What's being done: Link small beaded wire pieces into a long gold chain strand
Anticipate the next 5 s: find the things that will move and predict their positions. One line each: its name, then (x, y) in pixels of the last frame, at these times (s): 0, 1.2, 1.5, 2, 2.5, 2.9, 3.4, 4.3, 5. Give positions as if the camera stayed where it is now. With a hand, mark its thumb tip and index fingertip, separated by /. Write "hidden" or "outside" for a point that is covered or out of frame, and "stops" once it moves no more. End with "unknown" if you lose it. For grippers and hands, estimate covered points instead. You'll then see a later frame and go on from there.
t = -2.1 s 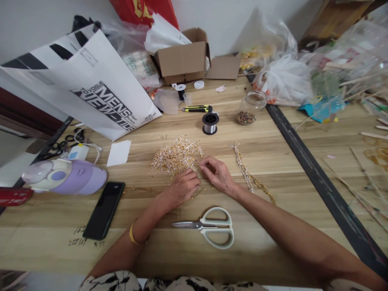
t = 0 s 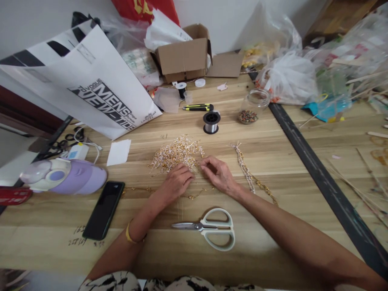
small beaded wire piece: (199, 166) (198, 166) (198, 168) (194, 176) (194, 177) (194, 177) (194, 177) (193, 178) (191, 179)
right hand: (203, 168)/(202, 169) (202, 168)/(201, 169) (202, 170)/(199, 170) (198, 179)/(198, 182) (199, 180)/(200, 183) (199, 181)/(200, 183) (199, 181)/(199, 184) (197, 182)/(198, 184) (195, 183)/(196, 184)

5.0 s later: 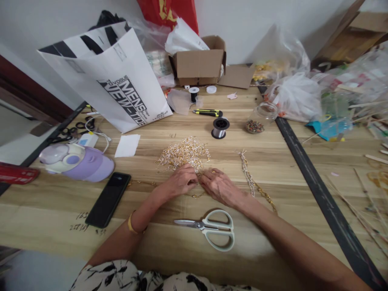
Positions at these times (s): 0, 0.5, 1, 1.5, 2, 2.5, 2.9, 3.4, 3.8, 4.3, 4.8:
left hand: (198, 184)/(195, 187) (198, 183)/(196, 187) (198, 180)/(196, 183) (199, 180)/(198, 181) (200, 179)/(200, 179) (199, 179)/(201, 178) (200, 178)/(200, 178) (200, 179)/(201, 178) stops

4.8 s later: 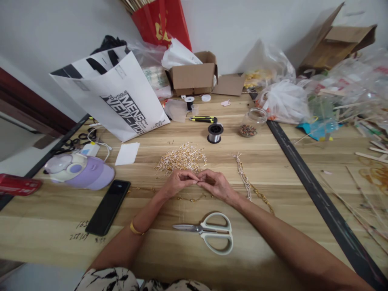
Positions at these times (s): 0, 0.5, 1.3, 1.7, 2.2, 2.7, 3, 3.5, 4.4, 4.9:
small beaded wire piece: (199, 180) (199, 177) (200, 177) (200, 176) (200, 176) (198, 176) (198, 174) (198, 176) (202, 169) (203, 168)
left hand: (199, 183)/(199, 182) (198, 179)/(200, 181) (199, 179)/(202, 179) (198, 177)/(201, 179) (199, 177)/(201, 179) (198, 176)/(196, 179) (195, 172)/(196, 172) (199, 176)/(197, 180) (195, 169)/(197, 170) (199, 171)/(199, 174)
right hand: (198, 185)/(198, 180) (200, 181)/(199, 177) (201, 181)/(198, 174) (203, 179)/(199, 173) (200, 179)/(199, 177) (200, 178)/(199, 180) (201, 176)/(201, 179) (200, 179)/(198, 179) (207, 171)/(205, 173) (207, 170)/(205, 172)

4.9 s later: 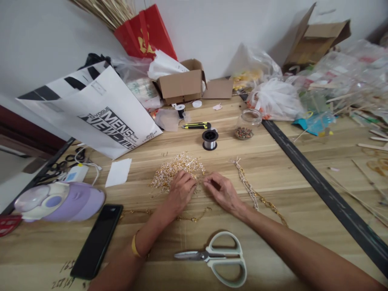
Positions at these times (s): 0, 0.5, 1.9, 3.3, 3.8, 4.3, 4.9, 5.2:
left hand: (197, 185)/(198, 188) (195, 183)/(198, 184) (192, 180)/(193, 183) (193, 180)/(196, 178) stops

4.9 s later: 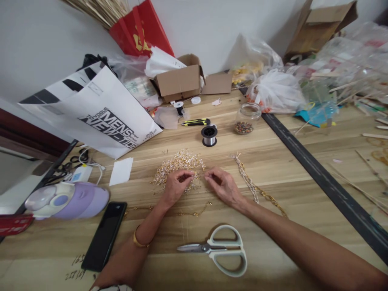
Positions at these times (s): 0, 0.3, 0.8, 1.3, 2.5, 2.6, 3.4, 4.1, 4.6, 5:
left hand: (194, 177)/(195, 176) (195, 178)/(196, 176) (194, 177)/(195, 175) (195, 177)/(193, 175) (195, 177)/(193, 175) (195, 177)/(193, 176) (195, 178)/(194, 176) (193, 176)/(191, 166) (192, 175)/(192, 170) (196, 178)/(196, 176)

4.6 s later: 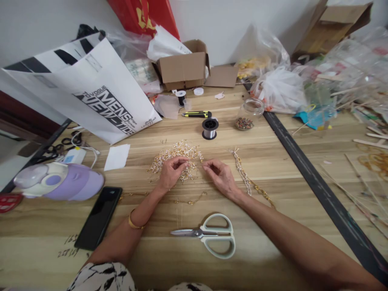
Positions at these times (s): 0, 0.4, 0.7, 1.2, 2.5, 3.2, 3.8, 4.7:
left hand: (190, 165)/(190, 160) (194, 168)/(193, 167) (197, 170)/(195, 167) (198, 171)/(196, 169) (195, 172)/(198, 172) (193, 170)/(195, 170) (191, 175)/(194, 177) (203, 190)/(203, 191)
right hand: (205, 168)/(203, 169) (205, 168)/(203, 169) (202, 172)/(199, 172) (200, 174)/(197, 174) (202, 173)/(199, 172) (203, 171)/(200, 171) (208, 166)/(207, 167) (207, 166)/(206, 168)

